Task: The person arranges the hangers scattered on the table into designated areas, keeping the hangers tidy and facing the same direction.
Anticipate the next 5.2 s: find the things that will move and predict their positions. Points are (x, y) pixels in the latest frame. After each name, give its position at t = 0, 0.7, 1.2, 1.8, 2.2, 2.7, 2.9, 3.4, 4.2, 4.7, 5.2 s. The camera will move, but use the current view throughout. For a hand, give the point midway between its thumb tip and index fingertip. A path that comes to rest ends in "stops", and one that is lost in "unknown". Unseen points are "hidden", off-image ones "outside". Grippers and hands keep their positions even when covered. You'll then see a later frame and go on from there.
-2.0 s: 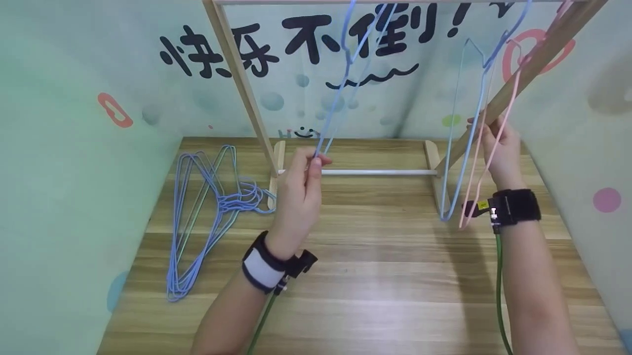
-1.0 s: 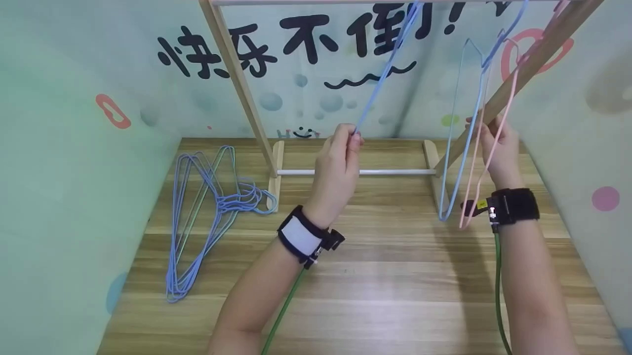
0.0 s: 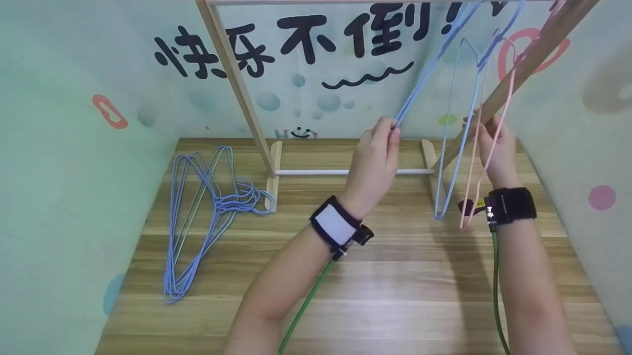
blue wire hanger: (427, 77) (433, 78) (433, 82) (430, 89) (431, 99) (429, 100) stops
left hand: (398, 124) (404, 126) (408, 128) (414, 129) (414, 130) (412, 133) (407, 134) (363, 146) (294, 187) (236, 207) (201, 224)

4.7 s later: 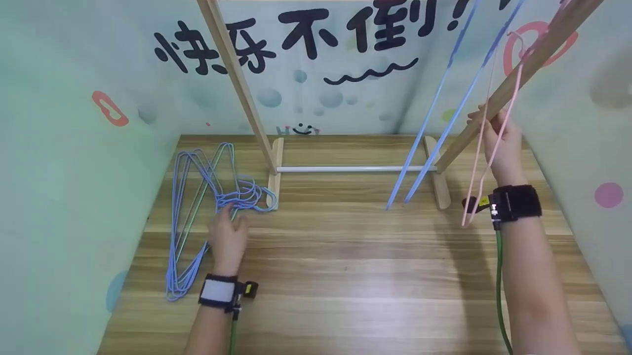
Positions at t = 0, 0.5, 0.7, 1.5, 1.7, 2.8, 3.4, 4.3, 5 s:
blue wire hanger: hidden (199, 203) (199, 203) (197, 199) (197, 197) (153, 131) (148, 127) (319, 146) (334, 96)
left hand: (237, 204) (202, 221) (201, 228) (197, 227) (195, 225) (178, 193) (202, 211) (269, 229) (299, 167)

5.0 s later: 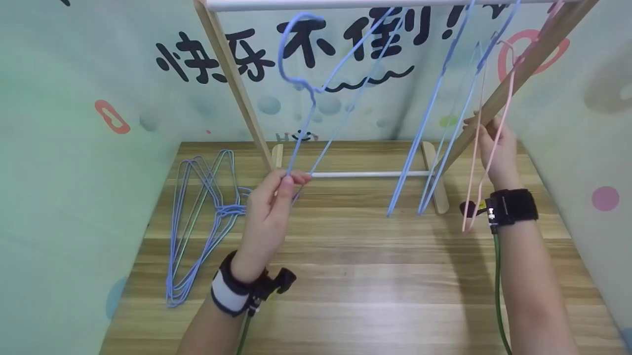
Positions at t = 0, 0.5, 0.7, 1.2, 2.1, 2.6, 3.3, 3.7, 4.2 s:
blue wire hanger: (331, 104) (356, 86) (368, 81) (390, 81) (406, 89) (408, 90) (407, 93) (404, 97) (398, 107)
left hand: (297, 173) (326, 145) (337, 138) (364, 127) (380, 128) (381, 130) (382, 132) (381, 137) (369, 151)

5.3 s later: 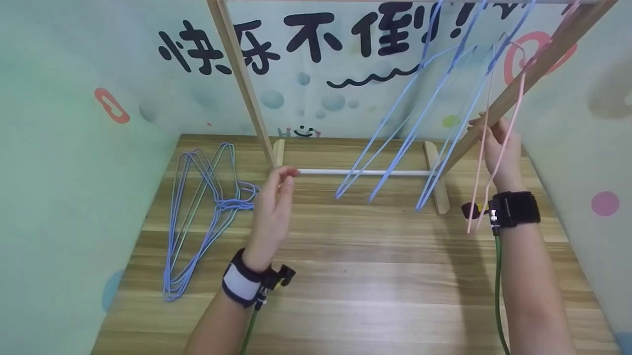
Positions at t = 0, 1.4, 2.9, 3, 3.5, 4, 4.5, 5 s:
blue wire hanger: (197, 205) (197, 205) (191, 194) (189, 190) (181, 176) (165, 148) (180, 148) (275, 149)
left hand: (293, 166) (201, 215) (183, 213) (181, 211) (181, 202) (175, 201) (194, 222) (251, 224)

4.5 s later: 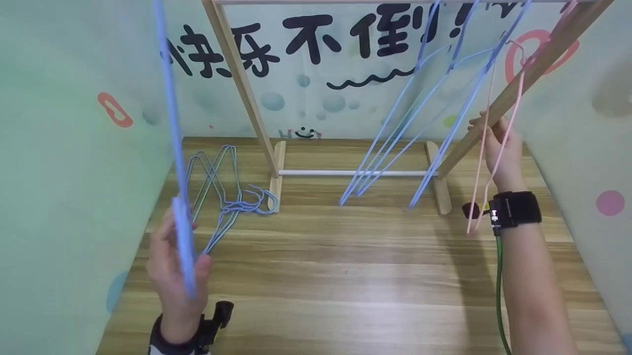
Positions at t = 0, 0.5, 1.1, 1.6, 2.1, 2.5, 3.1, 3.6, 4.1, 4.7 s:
blue wire hanger: (178, 153) (272, 152) (288, 124) (315, 97) (342, 89) (367, 90) (370, 94) (370, 97) (371, 98) (372, 106)
left hand: (194, 224) (251, 226) (273, 175) (303, 133) (338, 102) (359, 99) (361, 104) stops

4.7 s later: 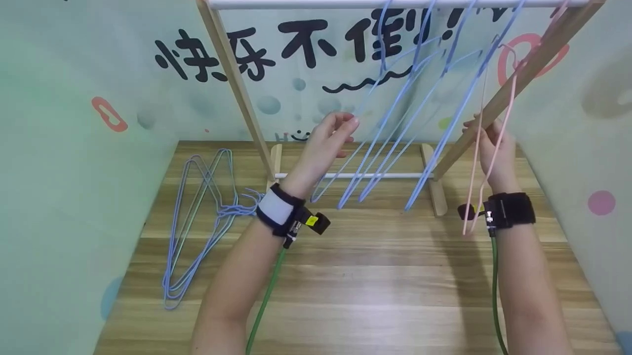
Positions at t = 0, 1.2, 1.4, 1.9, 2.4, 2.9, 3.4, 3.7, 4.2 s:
left hand: (354, 112) (300, 135) (265, 140) (220, 173) (199, 199) (197, 223) (194, 230) (191, 228) (186, 225)

